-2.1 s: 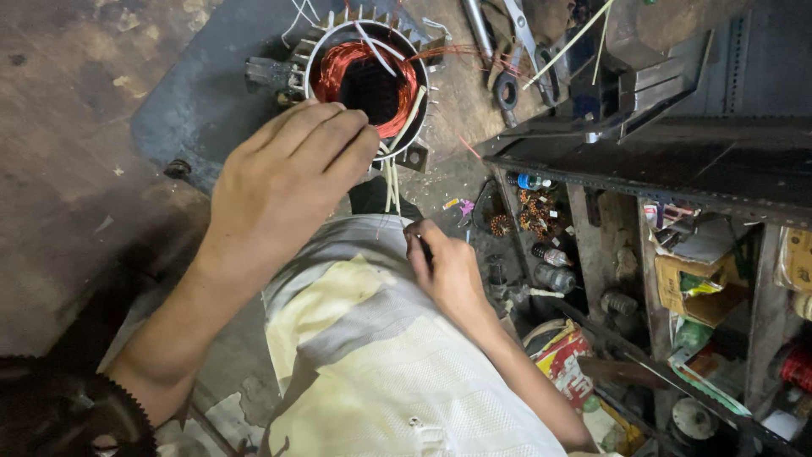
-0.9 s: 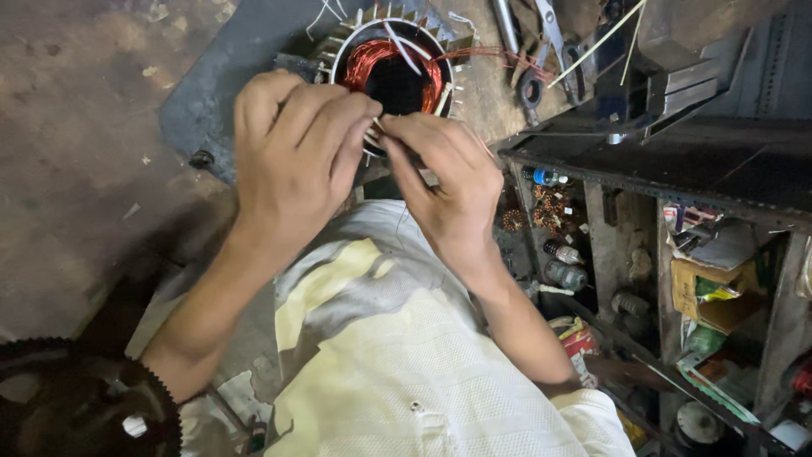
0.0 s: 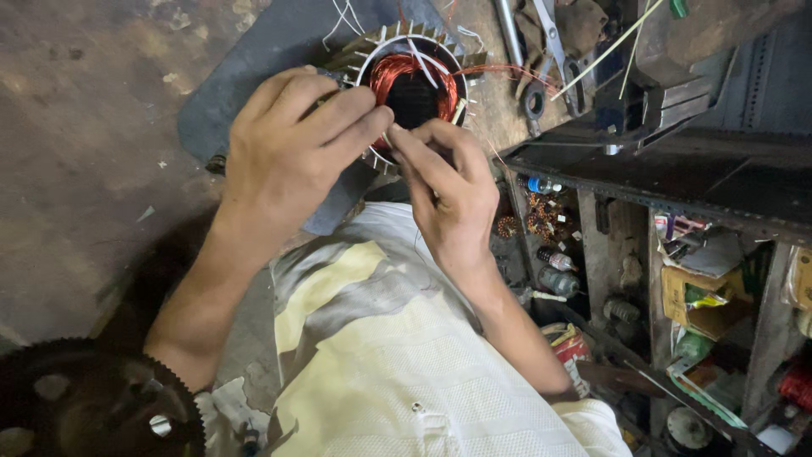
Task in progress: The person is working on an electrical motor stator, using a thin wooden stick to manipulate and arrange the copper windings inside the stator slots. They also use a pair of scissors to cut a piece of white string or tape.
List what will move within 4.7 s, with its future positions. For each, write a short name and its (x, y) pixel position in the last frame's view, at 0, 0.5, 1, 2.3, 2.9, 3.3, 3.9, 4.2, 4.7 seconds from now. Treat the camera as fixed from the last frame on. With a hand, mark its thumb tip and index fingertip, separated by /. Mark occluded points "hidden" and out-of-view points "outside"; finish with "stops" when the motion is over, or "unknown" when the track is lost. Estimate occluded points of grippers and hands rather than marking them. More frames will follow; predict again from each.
left hand: (359, 141)/(377, 112) (360, 151)/(377, 114) (367, 172)/(389, 143) (465, 301)/(485, 280) (450, 321)/(440, 284) (433, 164)/(430, 147) (388, 241)/(372, 239) (388, 253)/(379, 251) (494, 311)/(486, 299)
right hand: (398, 156)/(398, 129) (405, 167)/(384, 138) (422, 208)/(427, 185) (492, 281)/(486, 247) (478, 243)/(455, 232) (520, 194)/(482, 173) (450, 121)/(437, 122) (438, 135)/(435, 120) outside

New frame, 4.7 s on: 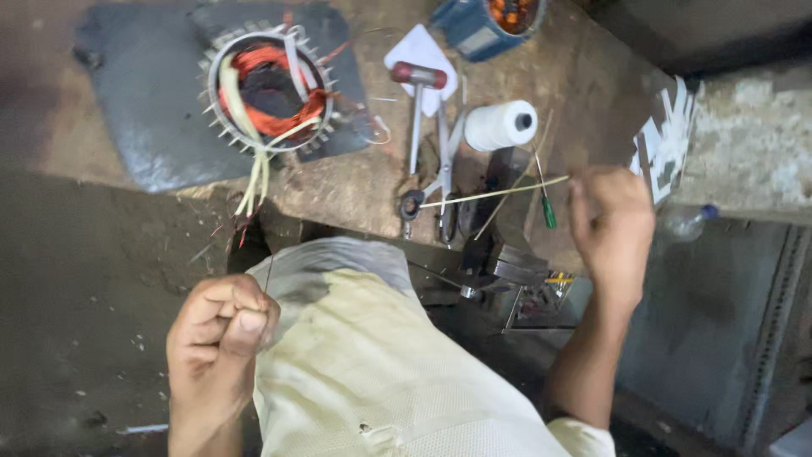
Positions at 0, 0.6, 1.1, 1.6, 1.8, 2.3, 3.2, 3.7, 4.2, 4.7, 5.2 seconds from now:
metal scissors with dark handles: (443, 175) (443, 175) (443, 175) (443, 175) (443, 175) (443, 175) (443, 175) (443, 175) (443, 175) (439, 198) (461, 224)
thin cream stick-like sleeve: (505, 197) (505, 197) (521, 238) (355, 118) (299, 84) (300, 143) (301, 214) (389, 219) (535, 234) (583, 205) (464, 168)
long cream stick-like sleeve: (495, 193) (541, 200) (484, 185) stops
left hand: (254, 314)/(254, 300) (325, 333)/(325, 334) (355, 321)/(355, 309) (286, 209)/(283, 196) (241, 110)/(241, 73) (265, 95)/(293, 72) (276, 101)/(300, 87) (423, 322)/(452, 310) (482, 245)/(484, 227) (556, 216)/(571, 196) (557, 171)/(560, 159)
right hand: (568, 185)/(571, 177) (511, 232)/(495, 223) (525, 237)/(513, 225) (374, 175)/(387, 154) (311, 138)/(327, 124) (290, 114)/(307, 102) (302, 283)/(296, 284) (434, 339)/(435, 334) (462, 228)/(492, 209) (433, 227)/(463, 205) (451, 276)/(457, 229)

